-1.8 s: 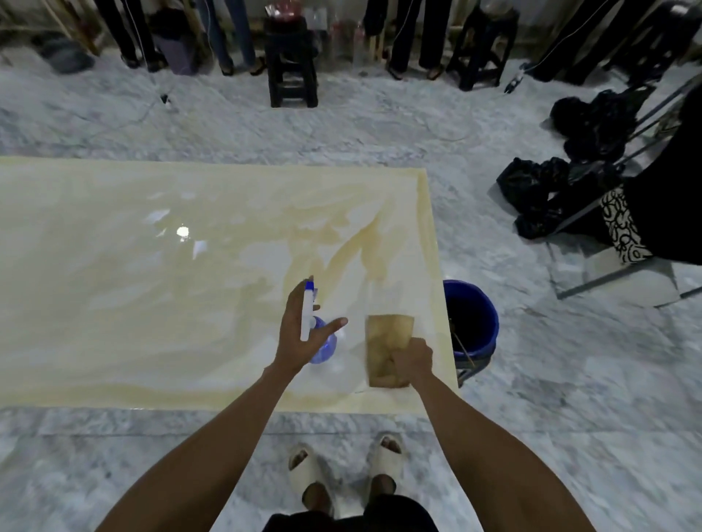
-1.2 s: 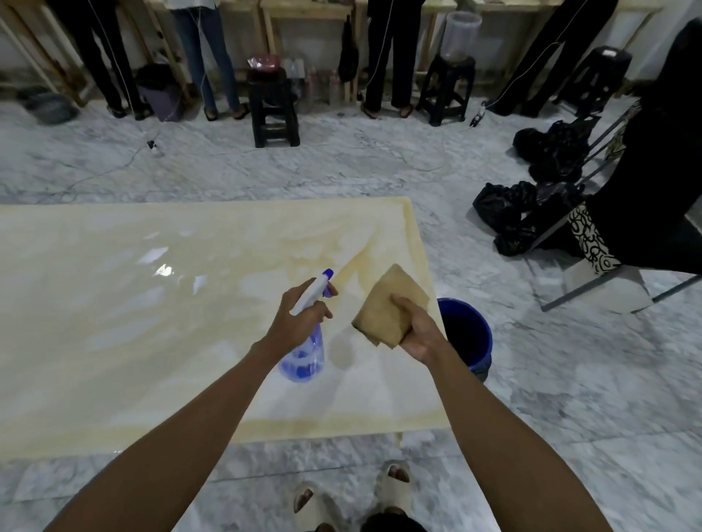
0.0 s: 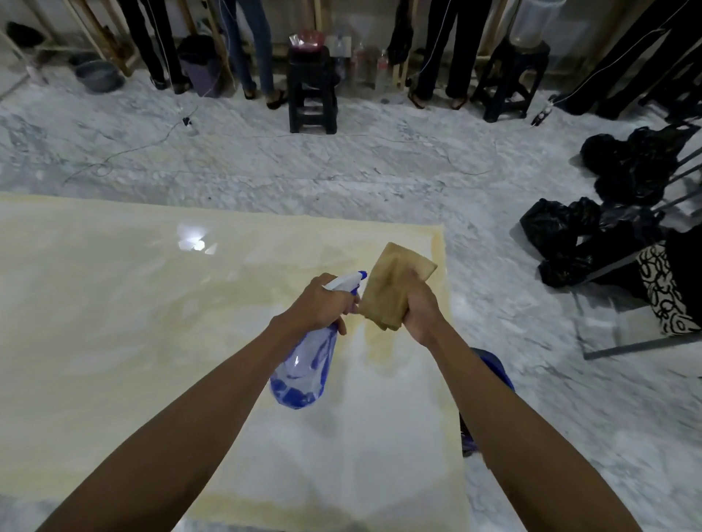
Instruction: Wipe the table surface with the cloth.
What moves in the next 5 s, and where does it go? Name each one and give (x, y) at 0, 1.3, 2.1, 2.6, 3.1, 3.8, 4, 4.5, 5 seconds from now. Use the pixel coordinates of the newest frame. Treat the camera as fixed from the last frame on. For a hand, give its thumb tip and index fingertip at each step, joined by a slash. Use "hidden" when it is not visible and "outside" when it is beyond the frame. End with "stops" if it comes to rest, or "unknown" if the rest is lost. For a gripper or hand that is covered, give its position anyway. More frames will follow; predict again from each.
blue spray bottle: (310, 351) (283, 388) (233, 433) (220, 388) (217, 382) (191, 374) (203, 350) (138, 493) outside
folded tan cloth: (393, 285) (367, 375) (347, 392) (335, 289) (329, 303) (294, 259) (311, 244) (271, 428) (125, 503)
left hand: (351, 300)/(353, 311) (307, 330)/(315, 342) (256, 370)/(264, 383) (250, 324)/(255, 341) (242, 323)/(248, 335) (223, 308)/(224, 329) (220, 297)/(223, 307) (177, 426)/(186, 435) (69, 518)/outside
right hand: (405, 265)/(383, 278) (361, 380)/(353, 379) (332, 411)/(335, 378) (341, 278)/(345, 274) (316, 317)/(321, 294) (307, 268)/(309, 262) (303, 256)/(304, 236) (256, 450)/(262, 411) (169, 461)/(149, 450)

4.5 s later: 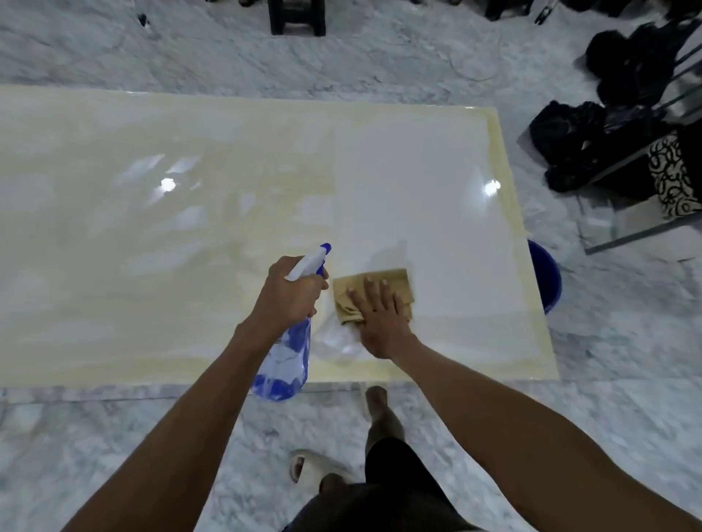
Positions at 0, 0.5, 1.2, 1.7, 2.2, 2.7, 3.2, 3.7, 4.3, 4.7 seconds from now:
blue spray bottle: (288, 340) (220, 434) (198, 300) (206, 192) (189, 288) (180, 265) (183, 226) (144, 343) (141, 233) (115, 269)
folded tan cloth: (373, 294) (322, 308) (282, 195) (332, 125) (319, 273) (311, 212) (286, 143) (277, 319) (257, 111) (253, 197)
left hand: (319, 273)/(320, 288) (265, 340)/(264, 368) (234, 223)/(228, 240) (234, 124)/(229, 150) (227, 221)/(226, 241) (215, 195)/(213, 218) (200, 169)/(209, 180) (180, 279)/(185, 288) (157, 175)/(169, 188) (138, 212)/(150, 223)
right hand: (354, 320)/(352, 287) (344, 287)/(312, 286) (299, 176)/(271, 181) (313, 129)/(320, 119) (297, 299)/(302, 273) (309, 190)/(310, 199) (267, 161)/(272, 141) (252, 348)/(257, 319) (247, 113)/(250, 105) (233, 220)/(236, 195)

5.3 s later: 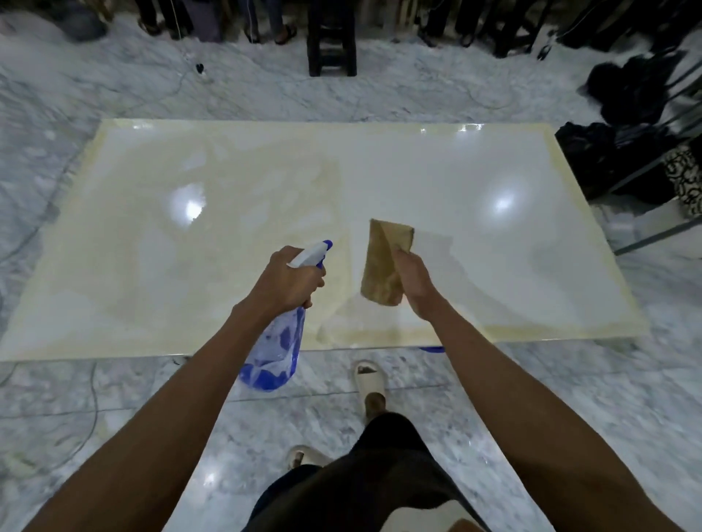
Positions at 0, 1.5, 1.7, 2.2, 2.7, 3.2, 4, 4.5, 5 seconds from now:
blue spray bottle: (279, 331) (263, 220) (261, 201) (240, 250) (227, 272) (230, 205) (204, 311) (202, 205) (181, 243)
folded tan cloth: (385, 261) (349, 155) (328, 127) (336, 229) (335, 254) (315, 140) (307, 297) (285, 123) (284, 200)
left hand: (317, 269)/(314, 282) (284, 165)/(281, 183) (273, 152)/(277, 165) (264, 200)/(266, 214) (256, 216)/(258, 230) (242, 162)/(245, 170) (235, 252)/(232, 268) (222, 156)/(224, 168) (206, 197)/(208, 208)
right hand: (389, 244)/(378, 258) (346, 157)/(347, 172) (334, 136)/(336, 133) (319, 249)/(320, 227) (335, 239)/(334, 247) (301, 148)/(303, 137) (290, 313)/(292, 299) (287, 131)/(291, 129) (270, 221)/(270, 199)

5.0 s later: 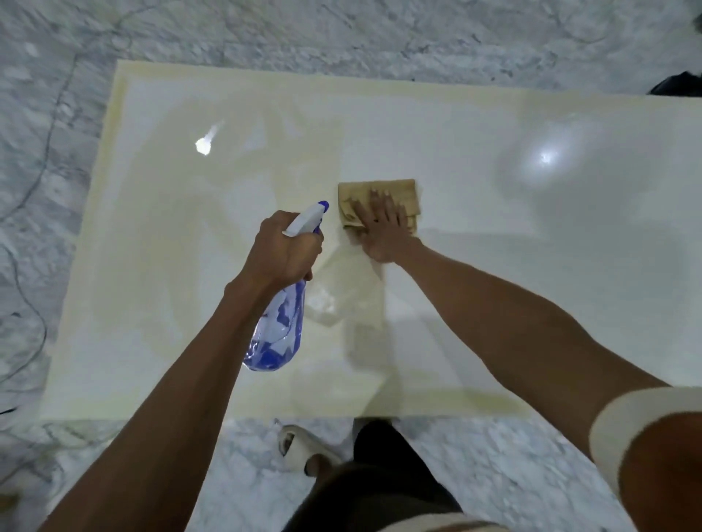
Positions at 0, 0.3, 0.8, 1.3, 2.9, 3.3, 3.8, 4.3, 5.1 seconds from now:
blue spray bottle: (280, 305) (265, 416) (209, 511) outside (173, 350) (154, 395) (159, 243) (123, 363) (101, 262)
folded tan cloth: (378, 204) (381, 345) (380, 359) (323, 334) (333, 280) (302, 326) (281, 88) (296, 248) (263, 77)
left hand: (312, 236)/(309, 247) (309, 343)/(306, 350) (287, 428)/(275, 436) (212, 481)/(219, 480) (214, 270)/(218, 282) (203, 308)/(208, 324) (185, 167)/(195, 179) (157, 277)/(170, 290) (135, 179)/(144, 192)
right hand: (358, 232)/(357, 200) (362, 377)/(357, 340) (402, 341)/(369, 337) (368, 327)/(314, 310) (308, 307)/(311, 273) (311, 336)/(313, 312) (287, 98)/(294, 84) (273, 278)/(276, 247) (258, 83)/(272, 94)

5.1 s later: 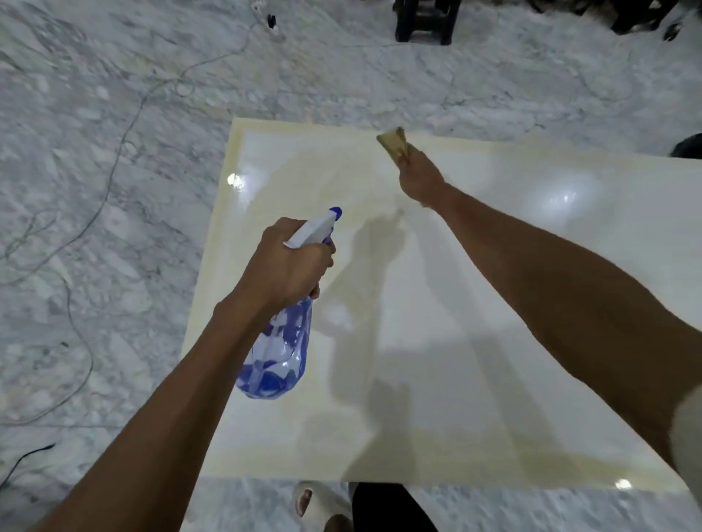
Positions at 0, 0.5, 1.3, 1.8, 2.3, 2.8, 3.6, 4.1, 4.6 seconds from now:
blue spray bottle: (281, 326) (269, 331) outside outside (149, 409) (216, 283) (158, 487) (172, 298) (142, 345)
folded tan cloth: (395, 146) (382, 210) (362, 450) (279, 372) (291, 273) (353, 162) (313, 434) (308, 145) (302, 235)
left hand: (319, 247)/(320, 258) (300, 263)/(304, 270) outside/(242, 530) outside (196, 307)/(197, 323) (247, 213)/(249, 226) (205, 415)/(219, 404) (207, 215)/(215, 233) (180, 270)/(189, 280)
right hand: (395, 152)/(396, 159) (364, 232)/(365, 205) (395, 429)/(356, 420) (338, 366)/(276, 344) (309, 236)/(290, 249) (327, 179)/(336, 159) (290, 462)/(301, 419) (313, 156)/(316, 165) (276, 255)/(282, 225)

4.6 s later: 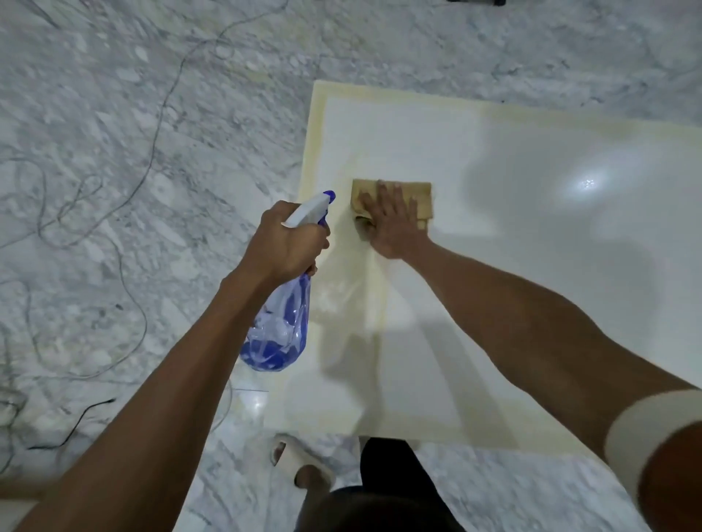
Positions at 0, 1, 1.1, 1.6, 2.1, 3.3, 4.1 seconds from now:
blue spray bottle: (281, 303) (256, 255) (260, 251) (224, 358) outside (178, 320) (186, 185)
folded tan cloth: (392, 204) (363, 91) (373, 112) (348, 278) (317, 374) (311, 175) (334, 86)
left hand: (317, 231)/(318, 242) (282, 177)/(287, 187) (284, 179)/(290, 187) (251, 278)/(265, 283) (195, 478)/(221, 457) (227, 217)/(235, 232) (217, 134)/(223, 145)
right hand: (365, 223)/(370, 193) (369, 101)/(370, 96) (354, 124)/(354, 108) (322, 308)/(324, 272) (321, 387)/(318, 378) (345, 136)/(312, 151) (309, 98)/(316, 78)

